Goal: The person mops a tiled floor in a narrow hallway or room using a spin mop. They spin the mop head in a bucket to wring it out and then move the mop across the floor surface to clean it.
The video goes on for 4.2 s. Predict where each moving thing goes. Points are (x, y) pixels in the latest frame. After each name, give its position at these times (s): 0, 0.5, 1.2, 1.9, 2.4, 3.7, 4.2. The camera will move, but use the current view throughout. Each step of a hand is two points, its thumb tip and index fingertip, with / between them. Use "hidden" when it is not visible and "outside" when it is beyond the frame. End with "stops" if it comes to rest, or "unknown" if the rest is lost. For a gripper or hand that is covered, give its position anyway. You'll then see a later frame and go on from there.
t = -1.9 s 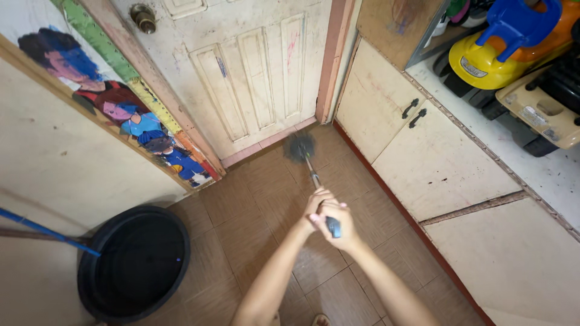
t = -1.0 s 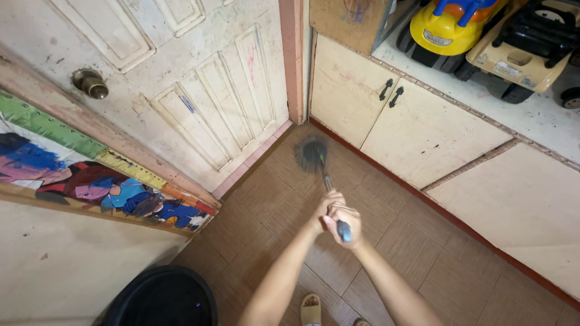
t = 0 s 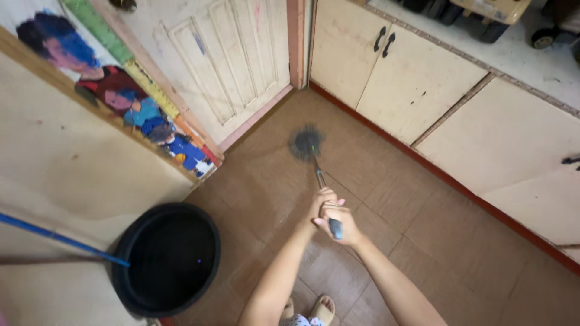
spin mop with round gray head: (320, 176) (315, 197) (308, 213) (346, 205) (331, 188) (333, 161) (378, 206)
left hand: (339, 209)/(333, 208) (346, 212)/(338, 212) (342, 225)/(332, 227) (358, 217)/(359, 216) (345, 213)/(345, 215) (334, 200)/(329, 201) (382, 245)/(366, 240)
right hand: (317, 218)/(330, 226) (329, 238)/(342, 239) (327, 261)/(345, 259) (344, 233)/(356, 243) (323, 228)/(335, 233) (306, 201)/(312, 208) (358, 234)/(360, 247)

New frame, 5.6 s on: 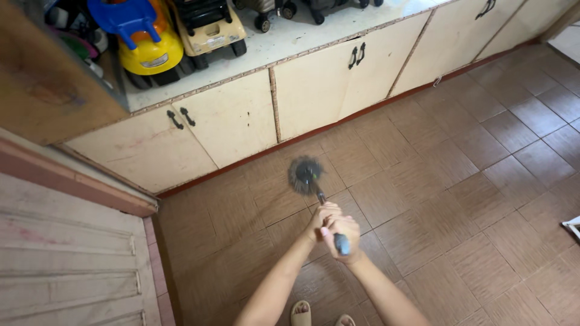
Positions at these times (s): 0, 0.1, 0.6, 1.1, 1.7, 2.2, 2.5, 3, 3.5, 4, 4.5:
spin mop with round gray head: (320, 194) (318, 187) (327, 198) (336, 206) (309, 208) (304, 256) (322, 254) (308, 250) (308, 252) (348, 213) (322, 230)
left hand: (339, 217)/(333, 221) (335, 221)/(328, 225) (354, 214)/(341, 224) (372, 220)/(362, 221) (319, 252)/(314, 247) (307, 296)/(302, 286) (319, 300)/(314, 294) (306, 296)/(299, 288) (321, 293)/(316, 290) (321, 241)/(318, 241) (308, 263)/(310, 262)
right hand: (325, 227)/(331, 237) (315, 234)/(321, 241) (331, 230)/(342, 238) (359, 207)/(369, 222) (283, 261)/(289, 266) (270, 291)/(269, 304) (281, 291)/(281, 305) (266, 293)/(271, 308) (291, 273)/(286, 288) (288, 227)/(293, 237) (277, 238)/(277, 251)

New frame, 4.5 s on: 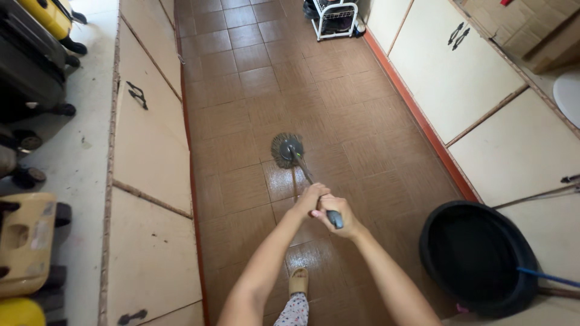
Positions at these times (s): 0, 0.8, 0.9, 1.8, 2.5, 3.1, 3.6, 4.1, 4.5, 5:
spin mop with round gray head: (307, 175) (318, 260) (319, 239) (353, 267) (413, 321) outside outside outside outside outside
left hand: (327, 198)/(325, 197) (352, 271)/(341, 270) (341, 254)/(335, 258) (358, 285)/(356, 292) outside outside outside outside outside outside
right hand: (313, 213)/(324, 215) (337, 308)/(345, 318) (323, 294)/(331, 302) (337, 321)/outside outside outside outside outside outside outside

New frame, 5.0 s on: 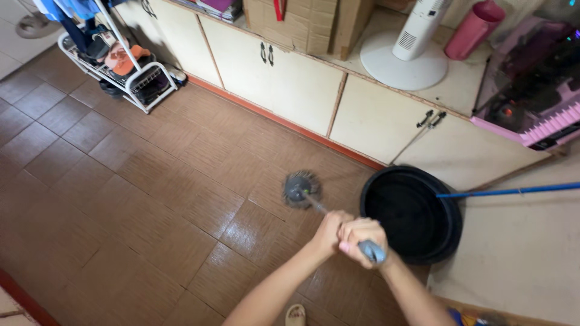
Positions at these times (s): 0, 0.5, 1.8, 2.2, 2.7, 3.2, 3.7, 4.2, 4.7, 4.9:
spin mop with round gray head: (322, 209) (281, 166) (139, 117) (139, 111) (144, 94) (163, 82) (202, 77) (166, 61) (149, 58) (150, 67)
left hand: (354, 229)/(345, 232) (306, 194)/(306, 194) (180, 123)/(179, 131) (179, 135)/(176, 126) (185, 106)/(183, 112) (200, 95)/(199, 94) (234, 103)/(234, 100) (193, 75)/(192, 74) (184, 70)/(185, 76) (186, 96)/(185, 91)
right hand: (339, 240)/(353, 248) (290, 220)/(302, 214) (145, 127)/(159, 124) (160, 138)/(166, 130) (147, 89)/(157, 89) (179, 88)/(184, 87) (220, 100)/(226, 96) (160, 53)/(173, 52) (152, 60)/(161, 61) (159, 95)/(168, 90)

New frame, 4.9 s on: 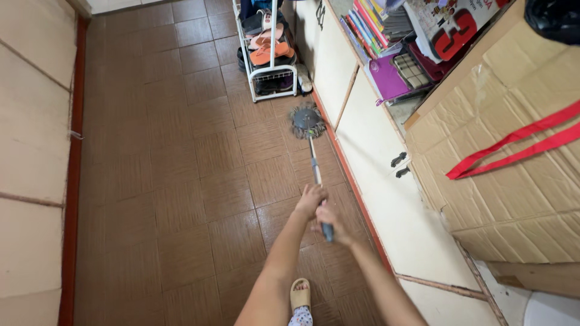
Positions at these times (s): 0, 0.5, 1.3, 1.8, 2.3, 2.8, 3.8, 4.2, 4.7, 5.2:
spin mop with round gray head: (314, 165) (299, 188) (263, 200) (222, 216) (206, 259) (189, 254) (163, 264) (120, 290) (113, 281) outside
left hand: (327, 206)/(330, 199) (334, 207)/(329, 197) (304, 205)/(302, 201) (261, 232)/(260, 235) (253, 255)/(250, 258) (233, 272)/(230, 268) (211, 285)/(210, 283) (174, 293)/(171, 286) (178, 283)/(175, 289) (149, 312)/(147, 313)
right hand: (304, 223)/(317, 223) (318, 226)/(334, 227) (296, 230)/(312, 225) (249, 289)/(258, 278) (220, 312)/(236, 308) (209, 320)/(217, 310) outside outside outside outside

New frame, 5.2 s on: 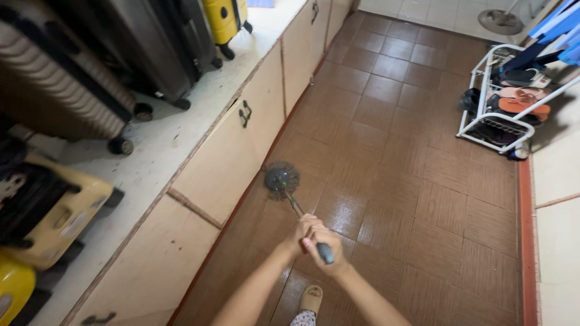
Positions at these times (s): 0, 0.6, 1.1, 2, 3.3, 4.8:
spin mop with round gray head: (297, 207) (292, 202) (299, 162) (315, 171) (332, 181) (310, 156)
left hand: (323, 233)/(318, 232) (319, 232)/(312, 228) (307, 201)/(298, 199) (335, 210)/(327, 210) (335, 219)/(333, 223) (314, 195)/(311, 198)
right hand: (305, 240)/(312, 248) (299, 231)/(307, 239) (274, 204)/(284, 206) (303, 207)/(311, 214) (302, 222)/(309, 225) (287, 184)/(293, 191)

